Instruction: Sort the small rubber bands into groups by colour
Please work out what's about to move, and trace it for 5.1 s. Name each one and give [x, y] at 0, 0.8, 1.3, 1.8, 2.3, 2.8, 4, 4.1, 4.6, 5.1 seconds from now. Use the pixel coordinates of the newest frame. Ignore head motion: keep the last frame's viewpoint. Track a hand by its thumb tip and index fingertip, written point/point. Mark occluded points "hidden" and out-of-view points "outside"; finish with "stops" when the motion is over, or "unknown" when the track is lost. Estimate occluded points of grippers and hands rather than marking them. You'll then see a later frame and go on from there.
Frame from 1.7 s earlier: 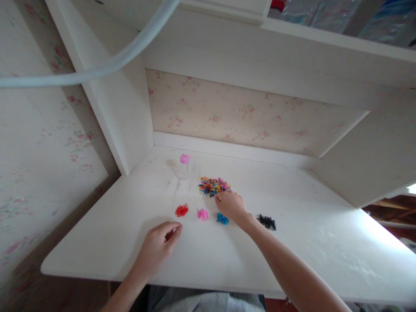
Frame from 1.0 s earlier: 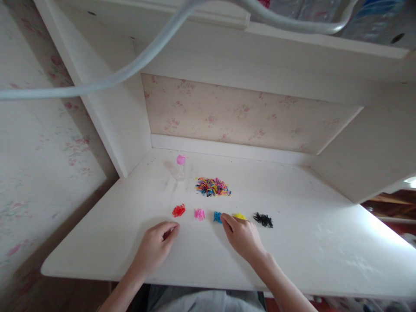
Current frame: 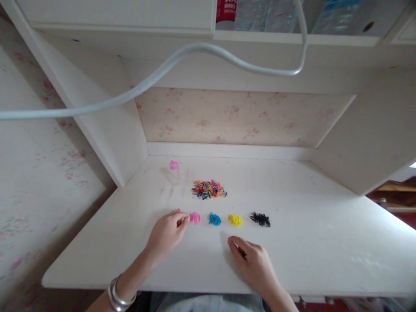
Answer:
blue rubber band: hidden [198, 195] [211, 213] [213, 218] hidden hidden hidden hidden hidden hidden
yellow rubber band: hidden hidden hidden hidden hidden [209, 199] [239, 219] [240, 220] [240, 221] hidden
left hand: [187, 218]/[189, 221] [197, 197]/[197, 200] [208, 213]/[206, 217] [211, 220]/[210, 226] [193, 230]/[195, 231] [185, 236]/[188, 241] [188, 238]/[190, 240] [188, 239]/[191, 240] [191, 233]/[192, 236] [219, 200]/[218, 199]
right hand: [233, 243]/[228, 244] [236, 242]/[228, 245] [234, 242]/[228, 245] [234, 242]/[228, 245] [232, 232]/[228, 237] [211, 198]/[213, 200] [244, 223]/[241, 222] [243, 224]/[240, 223] [246, 225]/[241, 222] [248, 227]/[242, 223]

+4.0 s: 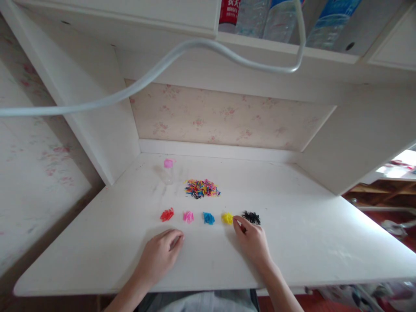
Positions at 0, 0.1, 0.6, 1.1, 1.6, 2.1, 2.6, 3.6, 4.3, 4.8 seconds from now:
left hand: [182, 237]/[184, 239] [182, 237]/[184, 239] [185, 232]/[186, 234] [213, 199]/[212, 198] [212, 193]/[209, 194] [207, 193]/[205, 196] [209, 192]/[207, 195] [207, 186]/[206, 191] stops

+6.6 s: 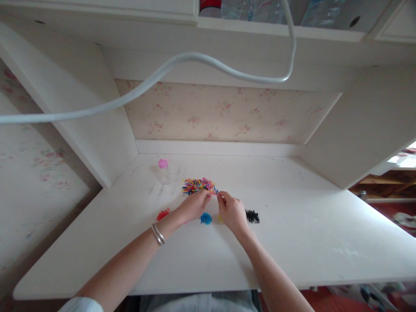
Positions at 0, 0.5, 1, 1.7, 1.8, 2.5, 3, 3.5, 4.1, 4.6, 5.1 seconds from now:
red rubber band: [214, 194] [216, 195] [221, 195] [238, 202] [238, 201] [234, 204] [228, 206] [167, 213] [161, 217] hidden hidden
pink rubber band: [211, 195] [213, 194] [213, 194] [227, 214] [228, 215] [185, 211] [182, 214] hidden hidden hidden hidden
left hand: [212, 197]/[213, 199] [218, 194]/[219, 195] [215, 194]/[215, 197] [230, 215]/[224, 221] [231, 215]/[223, 223] [186, 210]/[180, 219] [179, 212]/[173, 223] [144, 240]/[146, 245] [147, 240]/[148, 248] [173, 221]/[174, 225] [203, 198]/[205, 197]
right hand: [220, 196]/[216, 196] [220, 197]/[217, 197] [228, 198]/[223, 199] [244, 208]/[239, 207] [245, 209]/[239, 207] [240, 212]/[235, 210] [233, 213]/[230, 212] [174, 217]/[174, 223] [166, 220]/[167, 225] [211, 248]/[208, 251] [216, 253]/[210, 255]

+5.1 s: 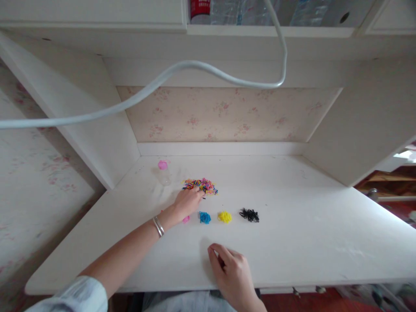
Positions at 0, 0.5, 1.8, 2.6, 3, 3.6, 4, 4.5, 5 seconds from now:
black rubber band: [202, 198] [202, 198] hidden [197, 201] [196, 198] [216, 193] [252, 212] [252, 215] hidden
left hand: [202, 198]/[204, 197] [205, 196]/[205, 198] [188, 222]/[191, 224] [164, 237]/[161, 249] [163, 237]/[160, 248] [164, 238]/[162, 248] [167, 239]/[165, 249] [172, 239]/[169, 249] [175, 228]/[174, 236]
right hand: [213, 252]/[208, 254] [213, 252]/[209, 256] [212, 253]/[207, 257] [193, 201]/[195, 202] [193, 198]/[195, 202] [215, 195]/[214, 197] [251, 215]/[251, 213] [254, 221]/[251, 216] [263, 221]/[261, 220]

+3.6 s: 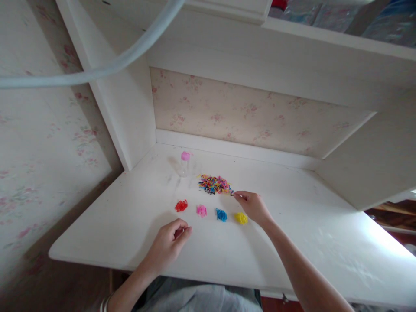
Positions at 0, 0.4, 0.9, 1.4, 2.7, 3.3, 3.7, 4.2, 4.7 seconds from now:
black rubber band: [232, 193] [266, 218] [267, 221] hidden hidden hidden hidden hidden hidden
black rubber band: hidden hidden hidden hidden hidden [212, 186] [216, 187] [238, 199] [267, 219]
left hand: [191, 229]/[186, 238] [195, 230]/[190, 240] [198, 231]/[193, 240] [201, 221]/[197, 228] [210, 187]/[208, 190] [213, 186]/[212, 190] [218, 185]/[215, 190] [241, 196]/[236, 201] [267, 215]/[260, 217]
right hand: [237, 195]/[233, 197] [271, 221]/[268, 219] [274, 227]/[269, 222] [284, 229]/[278, 228] stops

